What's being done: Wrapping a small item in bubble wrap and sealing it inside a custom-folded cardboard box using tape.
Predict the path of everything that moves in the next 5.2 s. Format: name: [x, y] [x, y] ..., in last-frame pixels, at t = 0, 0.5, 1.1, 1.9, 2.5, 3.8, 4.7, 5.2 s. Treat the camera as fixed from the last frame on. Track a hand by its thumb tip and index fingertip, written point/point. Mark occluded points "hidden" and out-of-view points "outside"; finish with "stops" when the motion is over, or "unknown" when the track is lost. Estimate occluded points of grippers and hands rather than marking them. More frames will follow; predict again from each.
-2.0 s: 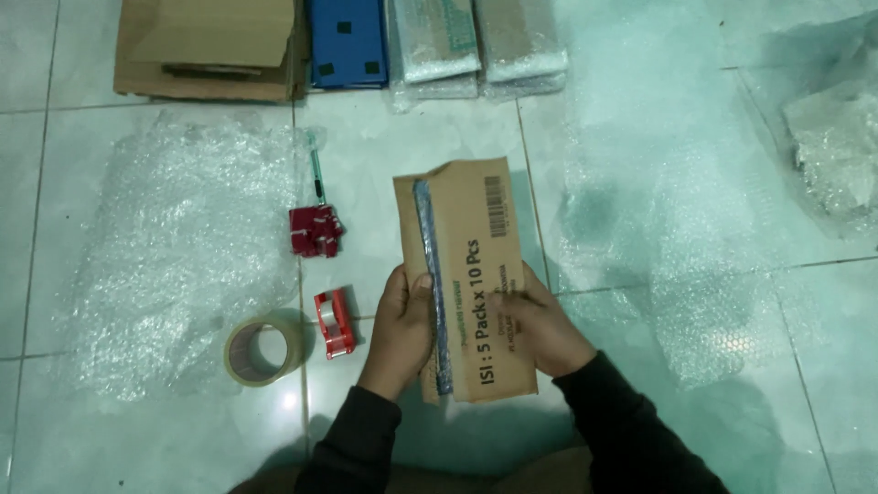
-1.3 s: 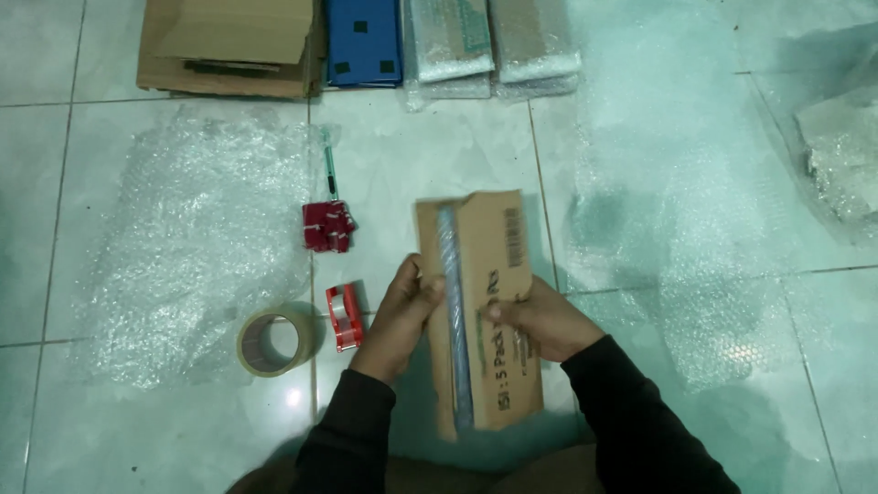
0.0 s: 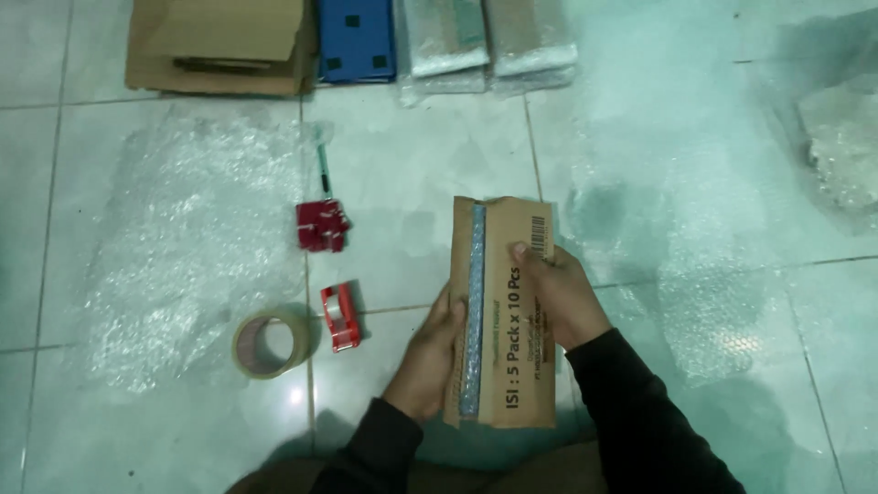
folded brown cardboard package with blue wrapped item: [503, 312] [457, 282] [462, 272] [450, 279] [458, 274] stops
roll of clear packing tape: [270, 343] [270, 343] [270, 343] [270, 343] [270, 345] [302, 343] [331, 325] [409, 340]
crinkled clear bubble wrap sheet: [189, 247] [189, 247] [189, 247] [189, 247] [189, 247] [207, 251] [212, 246] [198, 254]
left hand: [459, 305]/[470, 275] [417, 280]/[404, 264] [417, 281]/[408, 258] [420, 298]/[412, 287] [230, 332]/[219, 334] [204, 322]/[201, 320] [296, 290]/[264, 281] [239, 298]/[215, 287]
right hand: [519, 249]/[514, 263] [466, 307]/[480, 261] [469, 301]/[491, 249] [464, 296]/[488, 245] [325, 314]/[328, 294] [328, 305]/[345, 300] [354, 282]/[360, 277] [460, 294]/[458, 286]

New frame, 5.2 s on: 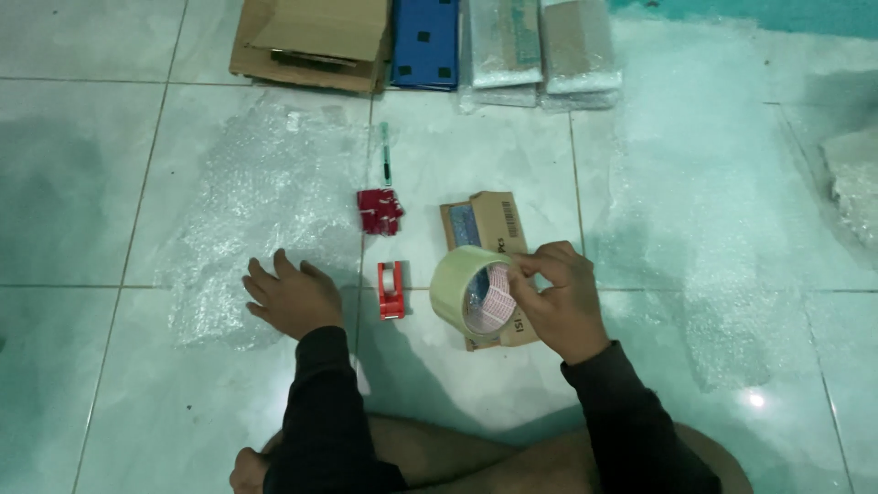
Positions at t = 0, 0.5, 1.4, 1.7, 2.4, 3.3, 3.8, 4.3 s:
roll of clear packing tape: [473, 292] [551, 277] [500, 252] [509, 248] [501, 253] [501, 243] [517, 238] [502, 251]
crinkled clear bubble wrap sheet: [268, 222] [286, 231] stops
left hand: [300, 264]/[280, 253] [473, 248]/[455, 229] [496, 248]/[499, 238] [517, 263]/[510, 237] [493, 274]/[508, 242] [499, 276]/[516, 233] [505, 279]/[531, 241] [487, 279]/[505, 239]
right hand: [509, 270]/[509, 262] [592, 258]/[591, 246] [516, 282]/[522, 267] [526, 284]/[522, 261] [510, 293]/[517, 278] [517, 281]/[528, 269] [528, 274]/[531, 260] [515, 286]/[517, 243]

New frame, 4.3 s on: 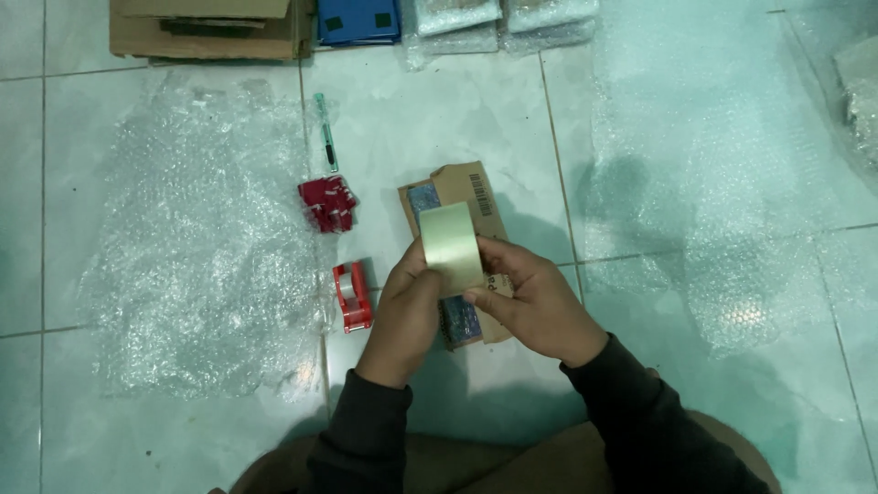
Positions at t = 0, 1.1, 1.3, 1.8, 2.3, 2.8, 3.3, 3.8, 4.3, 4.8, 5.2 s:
roll of clear packing tape: [451, 248] [448, 256] [460, 257] [462, 254] [466, 256] [469, 272] [489, 263] [455, 258] [461, 256] [474, 249] [466, 244]
left hand: [435, 289]/[455, 232] [430, 241]/[456, 240] [458, 257]/[471, 246] [459, 283]/[469, 241] [464, 286]/[480, 241] [457, 273]/[478, 257] [479, 307]/[493, 241] [440, 251]/[449, 231] [449, 277]/[457, 238] [466, 292]/[478, 243] [469, 285]/[482, 246]
right hand: [468, 294]/[467, 239] [457, 302]/[454, 264] [472, 274]/[469, 259] [474, 294]/[460, 232] [475, 287]/[467, 239] [490, 264]/[479, 281] [515, 225]/[488, 254] [463, 304]/[463, 237] [472, 295]/[464, 232] [491, 268]/[478, 209] [484, 271]/[481, 213]

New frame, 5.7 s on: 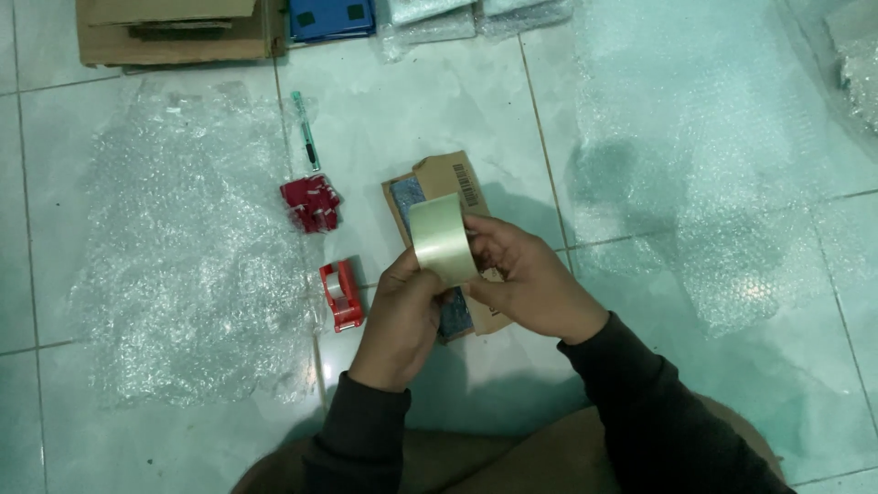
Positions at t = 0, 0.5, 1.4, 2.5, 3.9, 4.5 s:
roll of clear packing tape: [443, 242] [445, 242] [449, 244] [450, 251] [463, 334] [464, 333]
left hand: [442, 284]/[458, 239] [441, 276]/[459, 235] [443, 278]/[460, 233] [430, 270]/[454, 243] [439, 318]/[460, 289] [438, 319]/[463, 287]
right hand: [461, 287]/[461, 215] [466, 290]/[463, 211] [465, 275]/[460, 225] [456, 289]/[468, 242] [469, 386]/[487, 298] [477, 369]/[496, 303]

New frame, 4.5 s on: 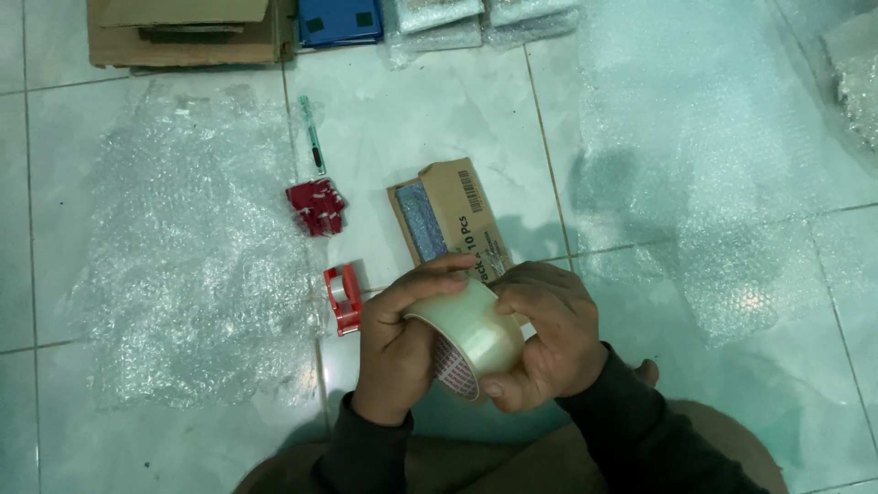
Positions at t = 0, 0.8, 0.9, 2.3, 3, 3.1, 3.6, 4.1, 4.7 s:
roll of clear packing tape: [465, 338] [463, 334] [465, 336] [434, 325] [427, 330] [428, 328] [428, 314] [440, 316] [439, 318]
left hand: [438, 324]/[464, 291] [428, 334]/[459, 291] [434, 335]/[461, 298] [401, 325]/[431, 286] [389, 331]/[435, 293] [389, 329]/[432, 291] [397, 321]/[424, 282] [414, 318]/[437, 285] [411, 326]/[433, 291]
right hand: [479, 374]/[497, 308] [481, 367]/[498, 299] [483, 369]/[499, 305] [482, 346]/[489, 262] [476, 305]/[472, 298] [474, 305]/[472, 291] [455, 379]/[461, 279] [467, 350]/[480, 278] [465, 349]/[479, 281]

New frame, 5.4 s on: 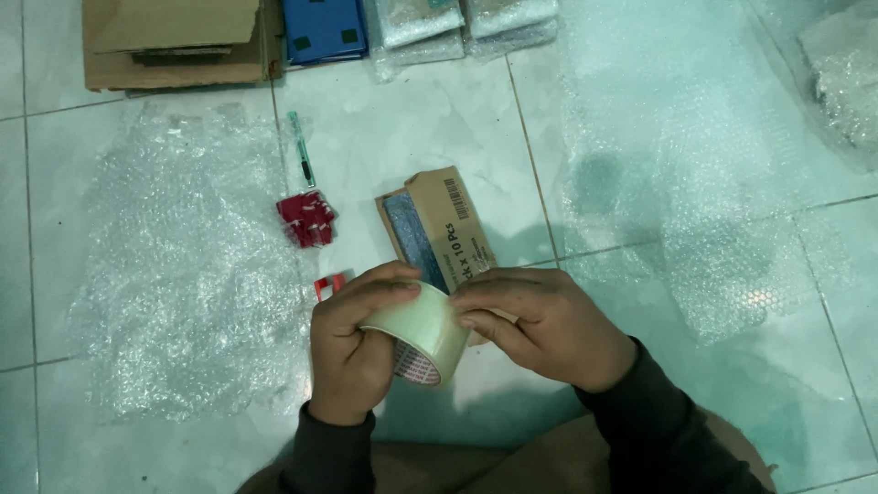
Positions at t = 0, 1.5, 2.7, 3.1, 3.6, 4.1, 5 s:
roll of clear packing tape: [416, 333] [415, 345] [434, 343] [424, 333] stops
left hand: [386, 333]/[419, 297] [378, 344]/[425, 304] [403, 342]/[445, 305] [390, 310]/[436, 290] [385, 313]/[428, 285] [389, 313]/[433, 290] [389, 318]/[432, 292]
right hand: [467, 323]/[454, 307] [465, 333]/[460, 321] [487, 344]/[492, 340] [469, 304]/[482, 329] [463, 319]/[458, 311] [463, 304]/[466, 318] [463, 313]/[473, 328]

